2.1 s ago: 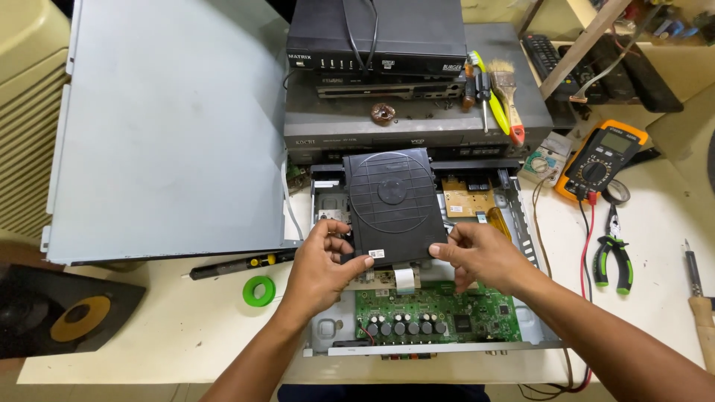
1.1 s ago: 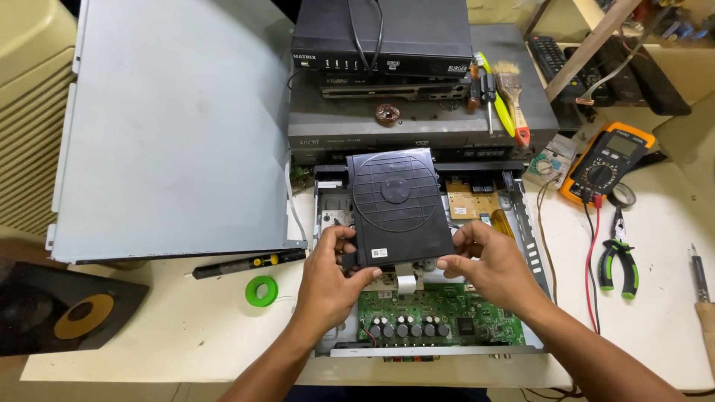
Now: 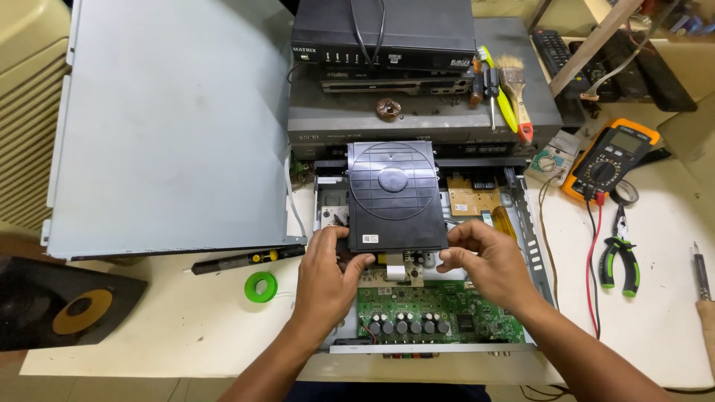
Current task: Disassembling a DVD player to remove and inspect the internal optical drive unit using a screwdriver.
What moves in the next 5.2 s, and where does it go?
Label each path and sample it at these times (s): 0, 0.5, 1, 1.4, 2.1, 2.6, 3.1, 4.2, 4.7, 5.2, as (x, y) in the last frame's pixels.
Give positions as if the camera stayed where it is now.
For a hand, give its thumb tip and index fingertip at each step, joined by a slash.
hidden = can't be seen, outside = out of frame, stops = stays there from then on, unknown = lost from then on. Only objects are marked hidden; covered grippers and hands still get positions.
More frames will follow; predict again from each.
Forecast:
left hand: (370, 254)/(346, 232) (357, 251)/(340, 228) (355, 243)/(336, 232) (360, 247)/(337, 234) (349, 250)/(351, 216) (348, 242)/(348, 211) (342, 229)/(355, 212) (332, 218)/(348, 209) (330, 231)/(344, 221) (342, 256)/(347, 224)
right hand: (444, 257)/(448, 243) (445, 258)/(446, 250) (438, 256)/(447, 265) (436, 256)/(448, 265) (433, 254)/(444, 260) (439, 245)/(448, 239) (452, 228)/(437, 221) (462, 229)/(429, 217) (448, 241)/(432, 228) (442, 243)/(442, 205)

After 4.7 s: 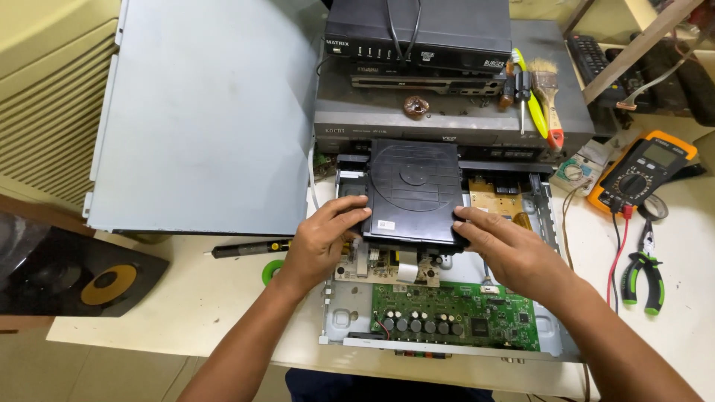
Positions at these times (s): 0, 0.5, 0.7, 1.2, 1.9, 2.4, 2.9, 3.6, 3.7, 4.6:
black optical drive unit: (414, 197) (414, 200) (415, 201) (413, 202) (414, 209) stops
black plastic drive cover: (414, 191) (414, 195) (415, 198) (413, 198) (414, 207) stops
left hand: (355, 225)/(369, 215) (364, 250)/(372, 219) (371, 248)/(372, 219) (371, 250)/(370, 222) (376, 176)/(364, 163) (376, 152)/(370, 145) (384, 151)/(374, 149) (379, 150)/(376, 143) (378, 150)/(376, 143) (384, 148)/(369, 144)
right hand: (473, 243)/(457, 229) (465, 244)/(467, 206) (455, 241)/(462, 204) (455, 243)/(461, 205) (469, 161)/(464, 172) (466, 158)/(466, 169) (469, 163)/(469, 173) (474, 168)/(470, 169) (477, 165)/(472, 169) (476, 157)/(472, 170)

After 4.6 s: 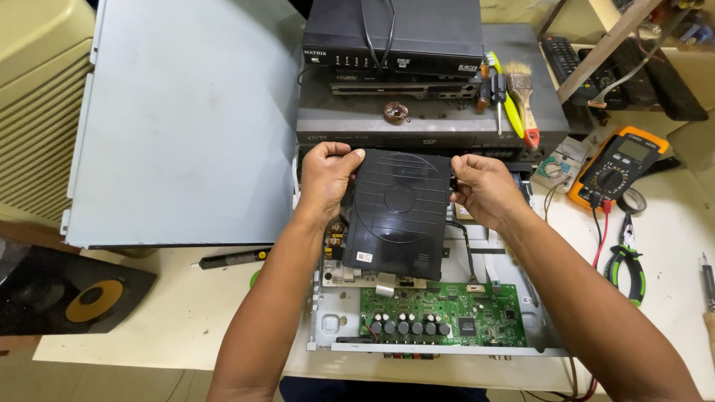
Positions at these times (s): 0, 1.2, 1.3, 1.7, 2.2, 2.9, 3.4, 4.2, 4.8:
black plastic drive cover: (398, 212) (397, 212) (398, 212) (396, 212) (397, 212) (397, 212) (396, 207) (397, 199) (440, 71)
left hand: (363, 153)/(349, 150) (356, 156)/(343, 153) (356, 156)/(342, 152) (358, 153)/(345, 150) (356, 153)/(351, 152) (368, 157)/(357, 158) (363, 148)/(348, 143) (360, 185)/(350, 155) (357, 165)/(338, 140)
right hand: (454, 159)/(451, 171) (455, 166)/(451, 167) (451, 163)/(450, 167) (444, 165)/(447, 171) (442, 160)/(446, 167) (436, 168)/(443, 165) (442, 166)/(447, 162) (443, 195)/(452, 151) (466, 135)/(465, 121)

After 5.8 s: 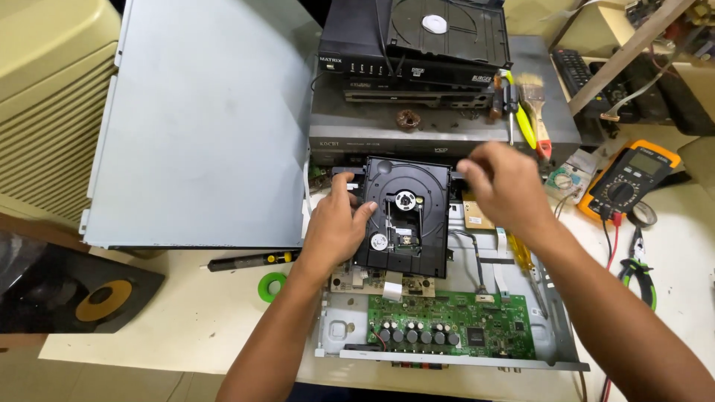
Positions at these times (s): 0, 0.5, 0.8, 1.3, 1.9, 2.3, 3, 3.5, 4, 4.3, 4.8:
black optical drive unit: (402, 218) (428, 209) (434, 207) (435, 197) (427, 197) (424, 197) (432, 196) (425, 202) (425, 210) (421, 210) (387, 200)
left hand: (371, 203)/(351, 177) (392, 203)/(372, 174) (396, 203)/(381, 172) (393, 198)/(379, 160) (388, 197)/(371, 162) (385, 197)/(369, 165) (381, 189)/(374, 158) (373, 184)/(377, 164) (381, 192)/(390, 173) (386, 199)/(400, 179) (400, 203)/(430, 205)
right hand: (459, 171)/(471, 160) (466, 207)/(462, 198) (474, 202)/(468, 196) (482, 196)/(475, 185) (477, 198)/(469, 184) (471, 204)/(464, 184) (485, 212)/(485, 183) (480, 227)/(473, 187) (467, 237)/(469, 194) (453, 237)/(454, 191) (446, 211)/(447, 169)

